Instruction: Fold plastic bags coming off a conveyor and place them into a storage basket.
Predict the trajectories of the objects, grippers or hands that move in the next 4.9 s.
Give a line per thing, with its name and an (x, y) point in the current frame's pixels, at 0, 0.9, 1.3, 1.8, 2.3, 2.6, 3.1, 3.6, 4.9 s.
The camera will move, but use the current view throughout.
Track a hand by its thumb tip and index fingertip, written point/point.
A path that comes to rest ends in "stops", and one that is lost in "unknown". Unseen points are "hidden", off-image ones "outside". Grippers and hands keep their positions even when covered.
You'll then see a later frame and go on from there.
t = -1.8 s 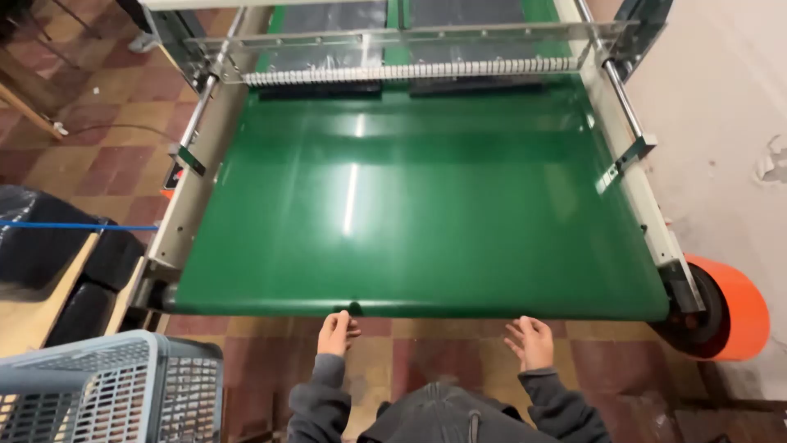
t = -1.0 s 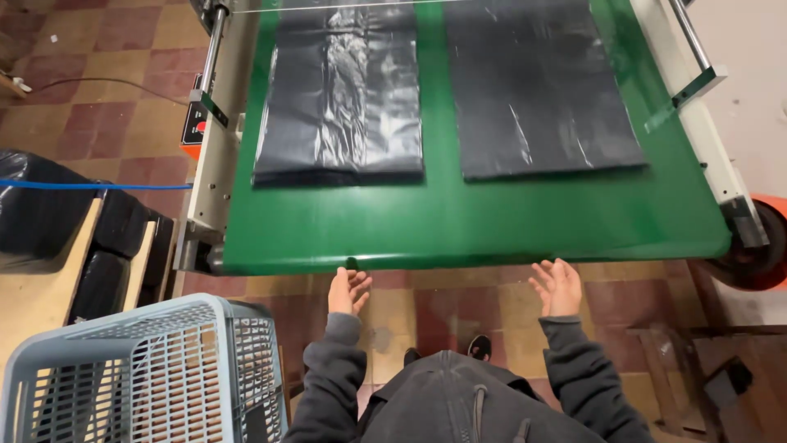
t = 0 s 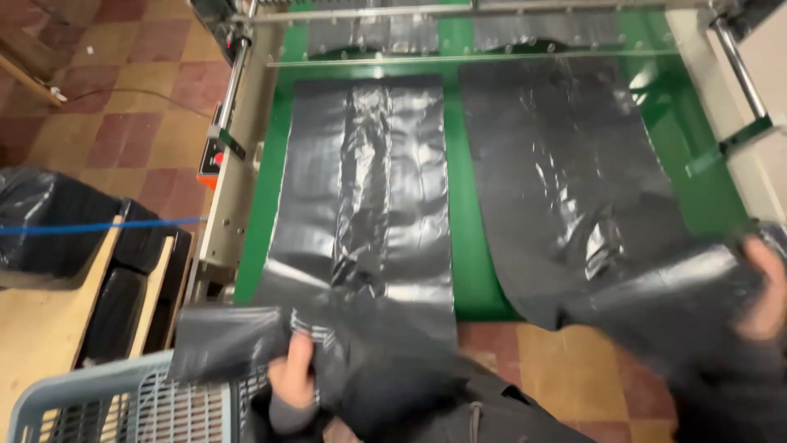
black plastic bag stack: (363, 240) (363, 165) (369, 176) (370, 213) (375, 226) (370, 225) (391, 265) (408, 257) (389, 248)
black plastic bag stack: (578, 221) (568, 175) (568, 175) (568, 175) (568, 175) (568, 175) (568, 175) (561, 181) (540, 230)
left hand: (314, 340)/(307, 319) (273, 260)/(268, 268) (313, 252)/(294, 240) (385, 200)/(379, 180) (279, 176)/(301, 183) (317, 269)/(300, 247) (362, 266)/(370, 284) (371, 253)/(356, 224) (569, 226)/(545, 198)
right hand: (712, 226)/(723, 204) (441, 257)/(453, 231) (452, 235)/(461, 210) (414, 142)/(423, 127) (447, 260)/(429, 252) (414, 287)/(414, 257) (407, 327)/(392, 320) (653, 231)/(675, 218) (622, 144)/(626, 136)

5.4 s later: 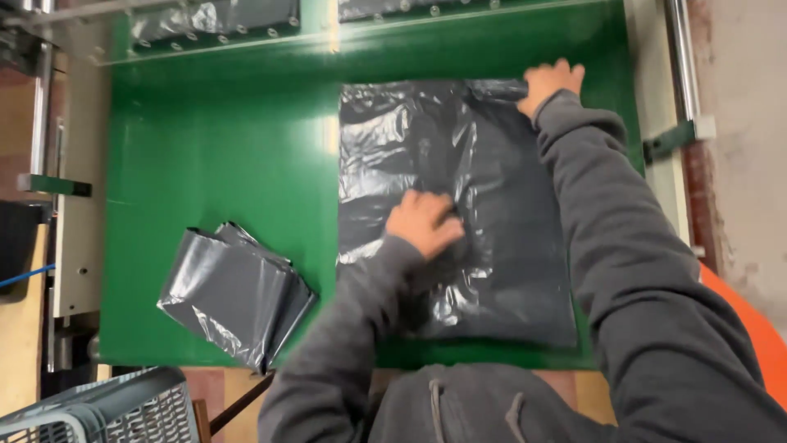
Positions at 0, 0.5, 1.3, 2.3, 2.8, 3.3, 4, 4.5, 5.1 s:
black plastic bag stack: (236, 297) (236, 297) (236, 297) (236, 297) (274, 319) (297, 329) (180, 433) outside outside
black plastic bag stack: (455, 212) (463, 270) (463, 312) (534, 357) (386, 391) (261, 347) outside outside outside
left hand: (453, 231)/(446, 205) (338, 206)/(352, 208) (401, 385)/(404, 355) (493, 316)/(489, 307) (197, 310)/(196, 307) (242, 277)/(245, 277) (176, 394)/(164, 366) outside outside
right hand: (524, 110)/(531, 91) (549, 334)/(550, 324) (474, 320)/(491, 280) (604, 363)/(622, 348) (466, 373)/(469, 353) (341, 329)/(362, 318) (286, 339)/(260, 293) outside outside

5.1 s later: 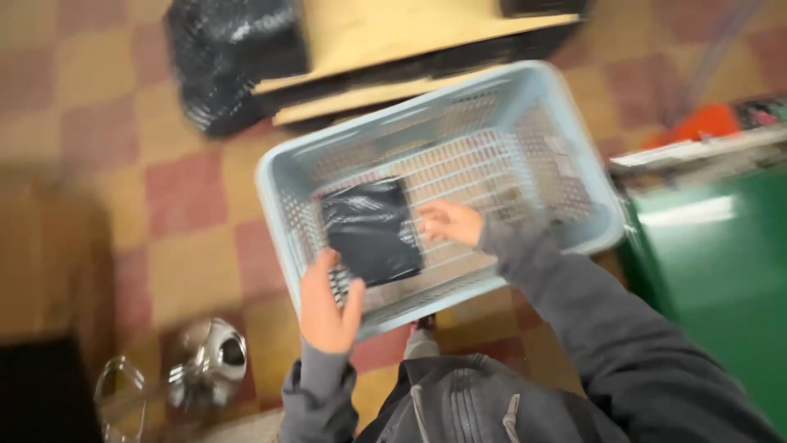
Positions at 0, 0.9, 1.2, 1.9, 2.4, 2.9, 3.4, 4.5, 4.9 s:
left hand: (363, 286)/(338, 259) (685, 322)/(670, 332) (671, 302)/(654, 310) (695, 367)/(699, 361) outside (775, 173)/(739, 162) outside outside/(767, 192) (697, 303)/(691, 286)
right hand: (429, 229)/(423, 214) outside outside outside outside outside outside outside (735, 349)/outside

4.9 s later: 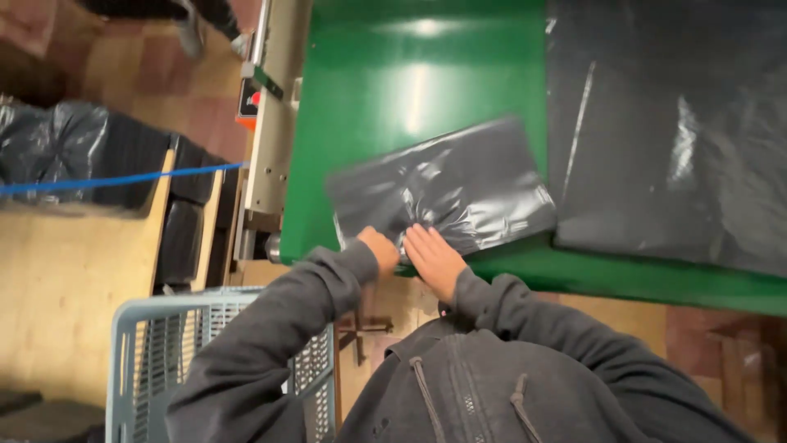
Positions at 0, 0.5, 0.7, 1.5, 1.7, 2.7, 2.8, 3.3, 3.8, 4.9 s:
black plastic bag stack: (440, 191) (446, 193) (430, 218) (425, 192) stops
black plastic bag stack: (670, 129) (670, 129) (687, 135) (648, 130) (636, 96) (621, 84) (641, 79) (651, 108) (658, 121) (734, 159)
left hand: (395, 263)/(386, 257) (399, 196)/(389, 201) (388, 210)/(370, 206) (571, 165)/(554, 163) (552, 136)/(532, 137) (658, 42)/(671, 27) (583, 20)/(627, 27) (573, 43)/(544, 37) (625, 167)/(594, 118) (691, 120)/(680, 120)
right hand: (413, 277)/(403, 240) (503, 215)/(498, 214) (659, 228)/(667, 219) outside outside outside outside (770, 88)/(779, 70) (734, 93)/(775, 53) (785, 211)/(773, 213)

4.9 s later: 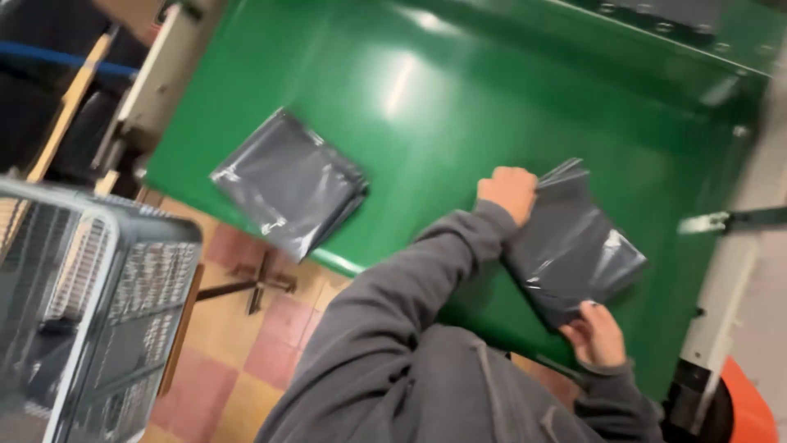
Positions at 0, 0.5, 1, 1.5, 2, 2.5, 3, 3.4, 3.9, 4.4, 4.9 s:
black plastic bag stack: (290, 183) (388, 200) (386, 224) (122, 300) (207, 323) (193, 294) hidden hidden hidden hidden hidden
black plastic bag stack: (572, 246) (395, 190) (392, 217) (121, 297) (210, 319) (193, 291) (147, 266) stops
black plastic bag stack: hidden hidden hidden hidden hidden hidden (369, 28) (369, 28) (369, 28) (322, 185) (224, 256)
black plastic bag stack: hidden hidden hidden hidden hidden hidden outside outside outside (622, 220) (601, 232)
left hand: (529, 195)/(523, 193) (320, 161)/(305, 157) (348, 179)/(332, 163) outside (158, 322)/(133, 314) (179, 292)/(144, 288) (122, 303)/(113, 284) (338, 286)/(339, 279) (336, 256)/(340, 254) (296, 240)/(315, 246) (244, 261)/(248, 243)
right hand: (588, 306)/(581, 304) (437, 238)/(446, 222) (417, 225)/(441, 180) (149, 301)/(146, 285) (226, 311)/(230, 294) (129, 337)/(126, 324) (410, 349)/(406, 334) (501, 322)/(505, 313) (505, 330)/(506, 323) (532, 346)/(519, 338) (716, 400)/(712, 385)

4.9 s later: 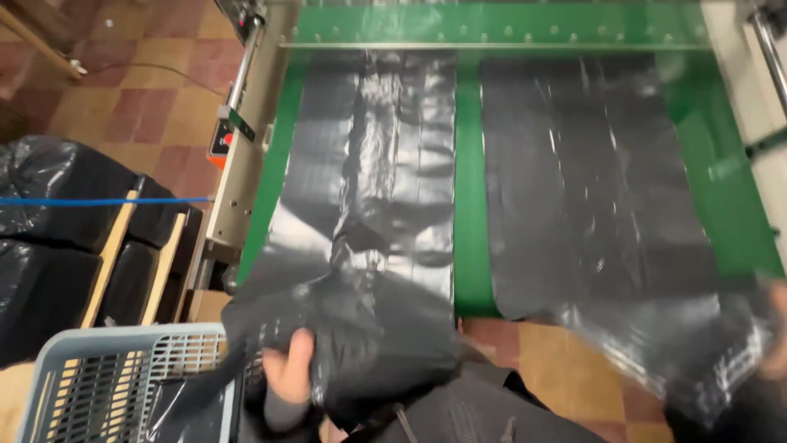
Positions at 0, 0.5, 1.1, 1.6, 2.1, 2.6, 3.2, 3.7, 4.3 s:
black plastic bag stack: (363, 234) (368, 119) (386, 138) (383, 177) (400, 203) (406, 220) (412, 249) (351, 255) (351, 255)
black plastic bag stack: (590, 221) (595, 178) (595, 178) (595, 178) (595, 178) (595, 178) (595, 178) (551, 156) (550, 185)
left hand: (308, 337)/(307, 319) (297, 150)/(283, 144) (320, 223)/(305, 226) (391, 170)/(387, 160) (289, 167)/(314, 180) (361, 268)/(352, 269) (367, 256)/(361, 255) (524, 194)/(507, 166) (489, 173)/(475, 178)
right hand: (767, 306)/(754, 294) (423, 203)/(429, 202) (477, 224)/(487, 222) (432, 123)/(441, 110) (480, 248)/(461, 231) (392, 290)/(383, 247) (465, 271)/(464, 267) (585, 192)/(581, 162) (639, 117)/(645, 106)

